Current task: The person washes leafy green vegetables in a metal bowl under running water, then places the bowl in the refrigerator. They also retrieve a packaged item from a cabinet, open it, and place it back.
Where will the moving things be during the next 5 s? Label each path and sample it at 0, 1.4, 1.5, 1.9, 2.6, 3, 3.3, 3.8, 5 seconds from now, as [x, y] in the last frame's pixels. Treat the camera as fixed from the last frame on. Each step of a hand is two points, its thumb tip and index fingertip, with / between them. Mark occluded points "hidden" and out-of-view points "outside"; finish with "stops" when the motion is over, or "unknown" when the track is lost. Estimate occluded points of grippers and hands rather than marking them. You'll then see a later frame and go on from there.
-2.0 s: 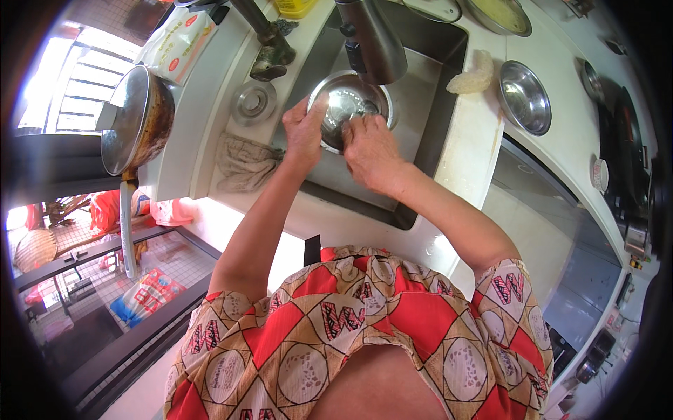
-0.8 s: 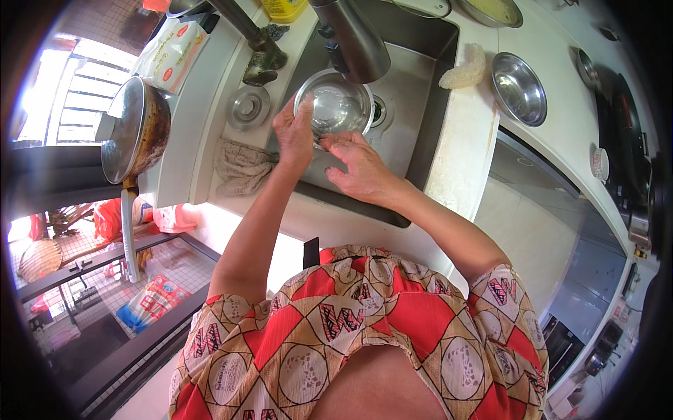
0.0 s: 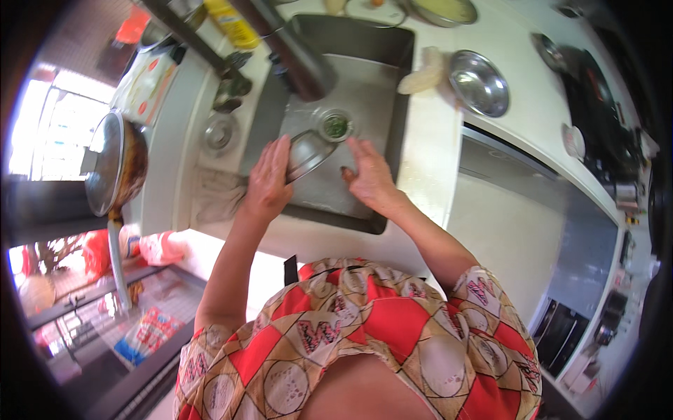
small steel bowl: [307, 154] [282, 168] [273, 165] [273, 179] [449, 229] [463, 230] [471, 237] [466, 253] [433, 268]
large steel bowl: [478, 84] [478, 84] [478, 84] [478, 84] [478, 84] [478, 84] [478, 84] [517, 106] [459, 143]
dishwasher door: [507, 163] [507, 163] [507, 163] [489, 154] [456, 205] [442, 211] stops
left hand: [283, 173]/[284, 136] [259, 179]/[256, 168] [253, 177]/[249, 169] [279, 195]/[277, 183] [447, 237]/[442, 231] [458, 237]/[450, 237] [465, 241]/[460, 239] [458, 259]/[453, 250] [428, 274]/[424, 270]
right hand: [348, 172]/[352, 143] [469, 217]/[476, 206] [485, 207]/[488, 200] [503, 160]/[503, 159] [471, 241]/[469, 242] [489, 228]/[490, 216] [502, 149]/[509, 135] [527, 135]/[529, 130] [476, 140]/[470, 141]

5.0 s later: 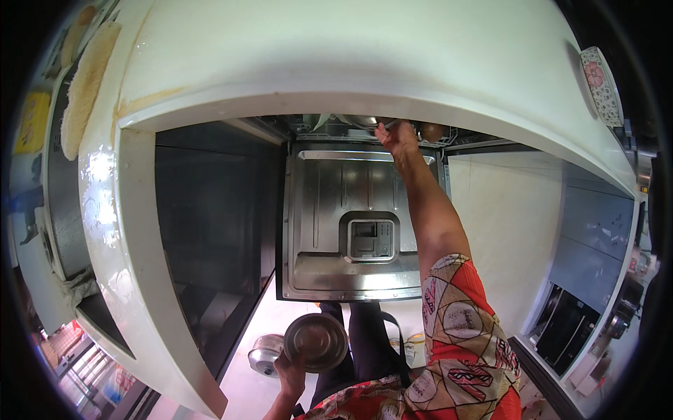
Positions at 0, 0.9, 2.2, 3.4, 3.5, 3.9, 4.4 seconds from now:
small steel bowl: [316, 342] [313, 317] hidden hidden hidden hidden hidden
left hand: [304, 353]/[299, 347] [300, 325]/[298, 323] [320, 330]/[318, 323] [318, 343]/[314, 333] [316, 345]/[312, 334] [290, 354]/[288, 347] [285, 366]/[279, 354]
right hand: [397, 107]/[387, 111] [373, 143]/[366, 140] [391, 66]/[382, 65] [394, 300]/[393, 307] [396, 305]/[396, 307] [393, 291]/[394, 290] [419, 288]/[414, 287]

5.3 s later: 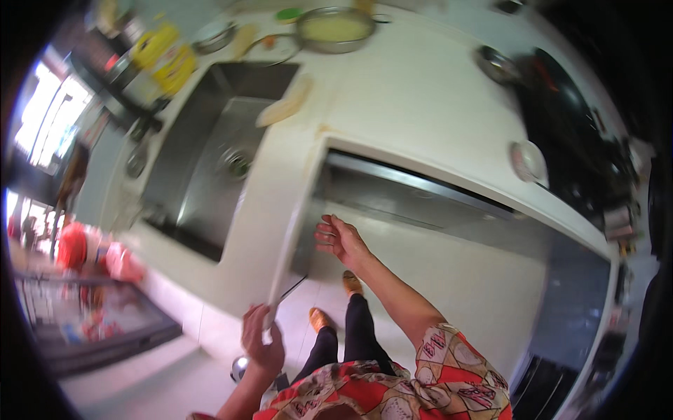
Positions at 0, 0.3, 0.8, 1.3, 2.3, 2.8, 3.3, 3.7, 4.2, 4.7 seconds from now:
gray cabinet door: [305, 239] [303, 251] [326, 239] [375, 203] [376, 181] stops
green foil packet with blue clip: hidden hidden [294, 253] [294, 253] [296, 249] [328, 260] stops
small dark scrap: hidden hidden hidden hidden hidden [296, 265] [296, 265] [291, 264] [326, 264] hidden
left hand: [271, 325]/[268, 310] [284, 343]/[281, 332] [330, 333]/[328, 323] [310, 283]/[306, 281] [294, 253]/[294, 253] [319, 288]/[320, 293] [310, 270]/[304, 269] [300, 267]/[294, 267] [325, 265]/[327, 266] [329, 303]/[331, 305]
right hand: [336, 217]/[328, 218] [312, 220]/[300, 225] [341, 223]/[336, 231] [419, 230]/[410, 199] unknown

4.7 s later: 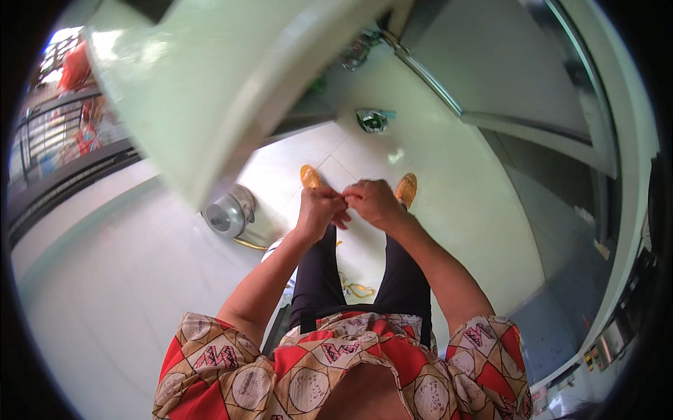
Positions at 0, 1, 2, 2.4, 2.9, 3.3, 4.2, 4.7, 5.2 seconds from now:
left hand: [345, 200]/[346, 204] [86, 252]/[88, 251] [70, 164]/[76, 161] [64, 139]/[70, 135] [52, 91]/[53, 85] unknown
right hand: [348, 196]/[344, 196] [78, 247]/[82, 246] outside [106, 76]/[114, 69] [55, 107]/[59, 100] unknown

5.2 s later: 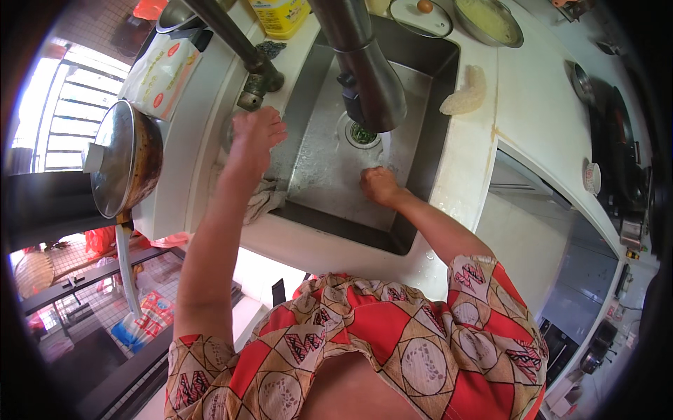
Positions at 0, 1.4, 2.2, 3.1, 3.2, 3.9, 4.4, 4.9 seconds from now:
sink strainer with green scraps: [364, 132] hidden [365, 125] [351, 123] [345, 124] [335, 123] [365, 144] [385, 138]
left hand: [273, 112]/[277, 116] [299, 228]/[297, 208] [298, 227]/[298, 208] [313, 214]/[312, 200] [314, 210]/[313, 197] [321, 205]/[317, 195] [335, 194]/[332, 189] [342, 189]/[338, 187]
right hand: [366, 185]/[362, 178] [352, 156]/[354, 140] [357, 149]/[356, 142] [362, 143]/[358, 136] [360, 144]/[355, 136] [355, 142]/[350, 136] [390, 160]/[389, 158] [409, 161]/[406, 156]

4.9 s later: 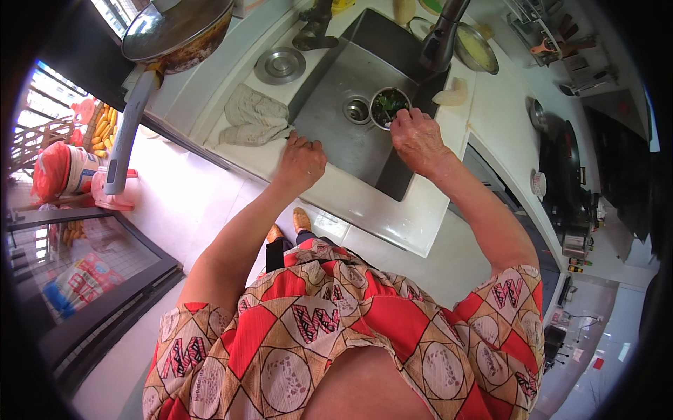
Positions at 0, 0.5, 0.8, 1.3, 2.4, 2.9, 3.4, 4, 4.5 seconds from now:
sink strainer with green scraps: [390, 108] [398, 99] [396, 96] [392, 80] [382, 138] [381, 88] [361, 112] [392, 148] [139, 133]
left hand: [318, 156]/[314, 153] [320, 151]/[315, 152] [318, 151]/[314, 151] [319, 151]/[314, 150] [320, 148]/[315, 148] [319, 159]/[323, 140] [224, 261]/[209, 249] [199, 286]/[191, 277] [175, 308]/[171, 302]
right hand: [404, 139]/[403, 132] [411, 130]/[411, 123] [409, 127]/[409, 121] [402, 108]/[401, 104] [395, 146]/[396, 146] [386, 113]/[385, 107] [367, 130]/[366, 126] [394, 168]/[394, 165] [146, 145]/[145, 143]

